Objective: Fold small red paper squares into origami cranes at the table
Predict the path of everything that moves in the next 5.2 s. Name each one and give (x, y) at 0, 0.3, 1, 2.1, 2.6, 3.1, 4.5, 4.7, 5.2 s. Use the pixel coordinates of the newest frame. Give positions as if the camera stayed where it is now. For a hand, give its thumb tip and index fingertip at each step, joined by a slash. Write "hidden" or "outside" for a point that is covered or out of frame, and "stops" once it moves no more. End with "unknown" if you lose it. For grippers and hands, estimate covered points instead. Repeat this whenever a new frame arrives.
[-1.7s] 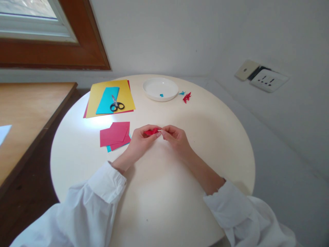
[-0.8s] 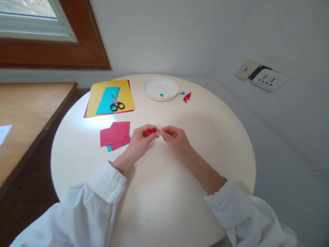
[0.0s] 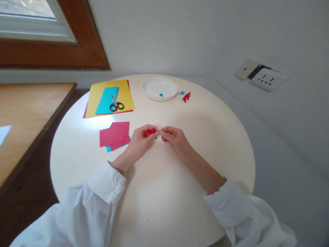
left hand: (161, 134)/(159, 134) (161, 133)/(158, 134) (160, 130)/(157, 133) (159, 132)/(155, 127) (153, 126)/(155, 124) (156, 130)/(156, 124) (159, 136)/(163, 129) (159, 134)/(163, 131) (161, 132)/(161, 133)

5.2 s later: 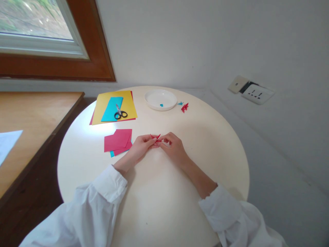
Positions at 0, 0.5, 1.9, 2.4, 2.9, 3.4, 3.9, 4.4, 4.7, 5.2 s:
left hand: (161, 139)/(161, 140) (162, 142)/(164, 144) (161, 139)/(160, 141) (161, 139)/(159, 142) (160, 139)/(158, 140) (160, 137)/(154, 136) (157, 136)/(157, 139) (156, 135)/(158, 140) (158, 138)/(158, 141) (154, 143)/(159, 142)

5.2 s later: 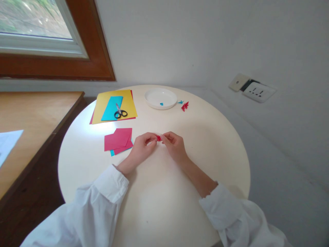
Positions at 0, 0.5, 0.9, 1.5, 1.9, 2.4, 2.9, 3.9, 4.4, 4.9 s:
left hand: (154, 142)/(159, 141) (154, 138)/(157, 140) (156, 139)/(158, 141) (156, 139)/(157, 141) (161, 138)/(157, 146) (159, 137)/(156, 144) (159, 136)/(155, 143) (156, 133)/(154, 142) stops
right hand: (161, 136)/(161, 140) (163, 133)/(162, 137) (162, 133)/(162, 137) (162, 134)/(161, 137) (161, 136)/(161, 140) (161, 135)/(161, 137) (162, 134)/(161, 137) (165, 132)/(165, 135) stops

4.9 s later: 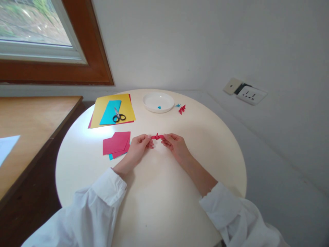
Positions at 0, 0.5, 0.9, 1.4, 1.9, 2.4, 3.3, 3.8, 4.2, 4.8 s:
red origami crane: (157, 137) (161, 134) (180, 123) (188, 112) stops
right hand: (163, 134)/(163, 138) (167, 132)/(167, 136) (186, 121)/(185, 124) (193, 112)/(191, 114) (193, 112)/(191, 114) (194, 110)/(196, 111) (196, 113)/(193, 110) (197, 114)/(194, 111) (196, 116)/(194, 113) (196, 127)/(194, 124)

